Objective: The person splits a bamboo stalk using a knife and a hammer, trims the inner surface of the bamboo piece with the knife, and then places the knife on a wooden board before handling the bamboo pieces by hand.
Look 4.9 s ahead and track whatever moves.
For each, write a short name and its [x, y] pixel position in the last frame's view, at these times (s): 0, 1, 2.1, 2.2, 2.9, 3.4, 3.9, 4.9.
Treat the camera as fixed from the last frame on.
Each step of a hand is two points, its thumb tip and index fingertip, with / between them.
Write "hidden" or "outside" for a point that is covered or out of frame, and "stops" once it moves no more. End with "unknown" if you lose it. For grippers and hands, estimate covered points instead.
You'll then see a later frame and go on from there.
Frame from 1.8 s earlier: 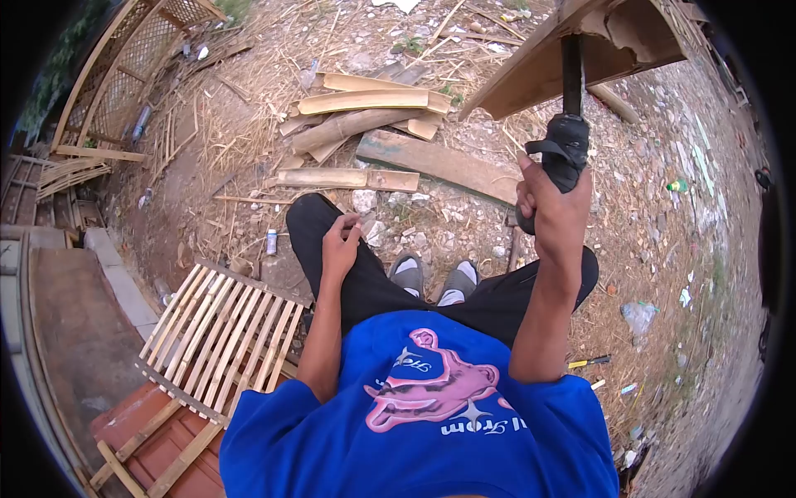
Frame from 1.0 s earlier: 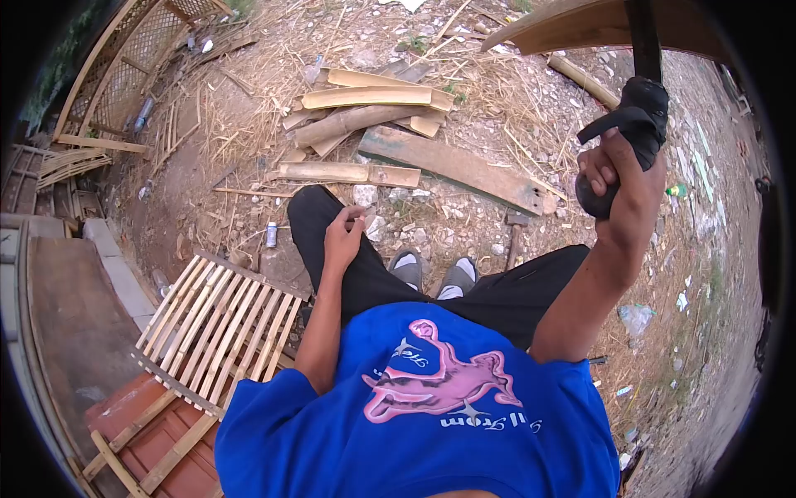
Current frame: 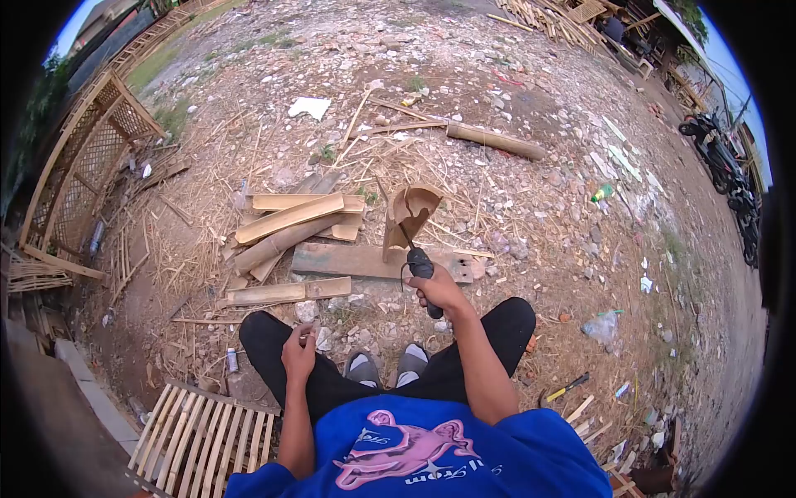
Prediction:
machete with black handle: [409, 244] [407, 224] [384, 245] [385, 240] [414, 279] [416, 279] [419, 245] [414, 295]
wide curved bamboo piece: [409, 218] [425, 190] [384, 207] [387, 204] [340, 216] [325, 231] [356, 227] [290, 207]
left hand: [311, 336]/[308, 328] [310, 336]/[308, 328] [390, 164]/[396, 152] [392, 163]/[397, 152] [339, 162]/[327, 153] [301, 210]/[287, 192] [355, 209]/[351, 193] [246, 170]/[259, 164]
right hand: [407, 282]/[412, 278] [396, 271]/[405, 267] [382, 274]/[388, 265] [383, 271]/[389, 262] [414, 309]/[423, 304] [410, 306]/[418, 305] [413, 305]/[422, 297] [408, 332]/[416, 330]

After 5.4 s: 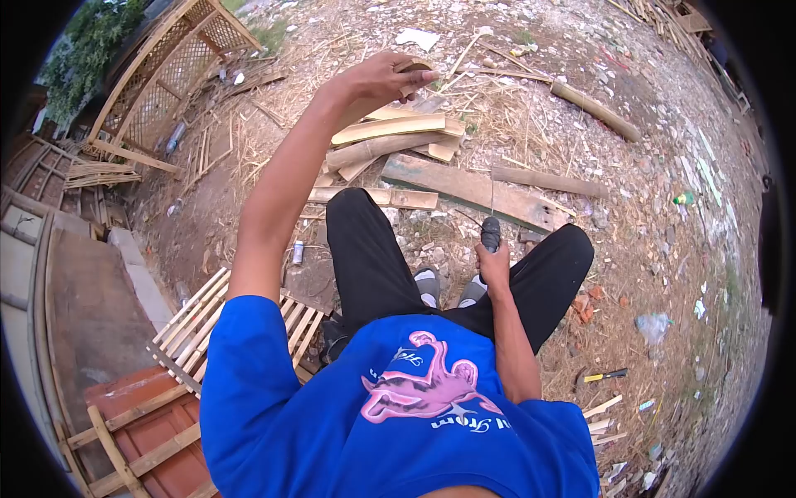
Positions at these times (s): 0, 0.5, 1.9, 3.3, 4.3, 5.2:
machete with black handle: [493, 209] [460, 222] [571, 152] [500, 182] stops
wide curved bamboo piece: [414, 75] [377, 140] [380, 132] stops
narrow brown bamboo slat: [549, 182] [549, 182] [549, 182] [549, 182] [554, 154] [410, 167]
left hand: [437, 80]/[418, 80] [440, 114]/[420, 112] [351, 201]/[345, 188] [343, 213]/[334, 214] [348, 224]/[340, 215] [419, 196]/[429, 186]
right hand: [478, 246]/[487, 244] [451, 245]/[460, 245] [567, 200]/[577, 184] [539, 188]/[543, 176] [570, 151]/[574, 155] [521, 221]/[521, 219]

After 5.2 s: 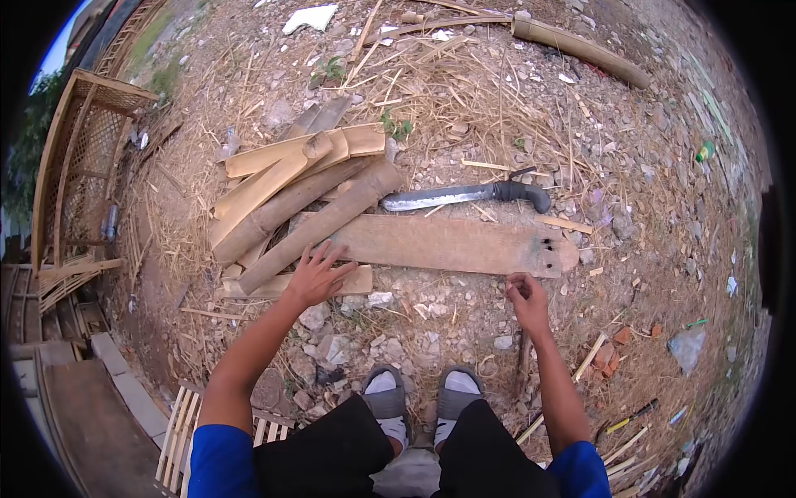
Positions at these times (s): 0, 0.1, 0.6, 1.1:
left hand: [340, 283]/[351, 264] [352, 276]/[360, 260] [485, 162]/[481, 146] [497, 140]/[495, 132]
right hand: [509, 287]/[509, 281] [513, 275]/[513, 269] [520, 229]/[530, 211] [522, 226]/[533, 212]

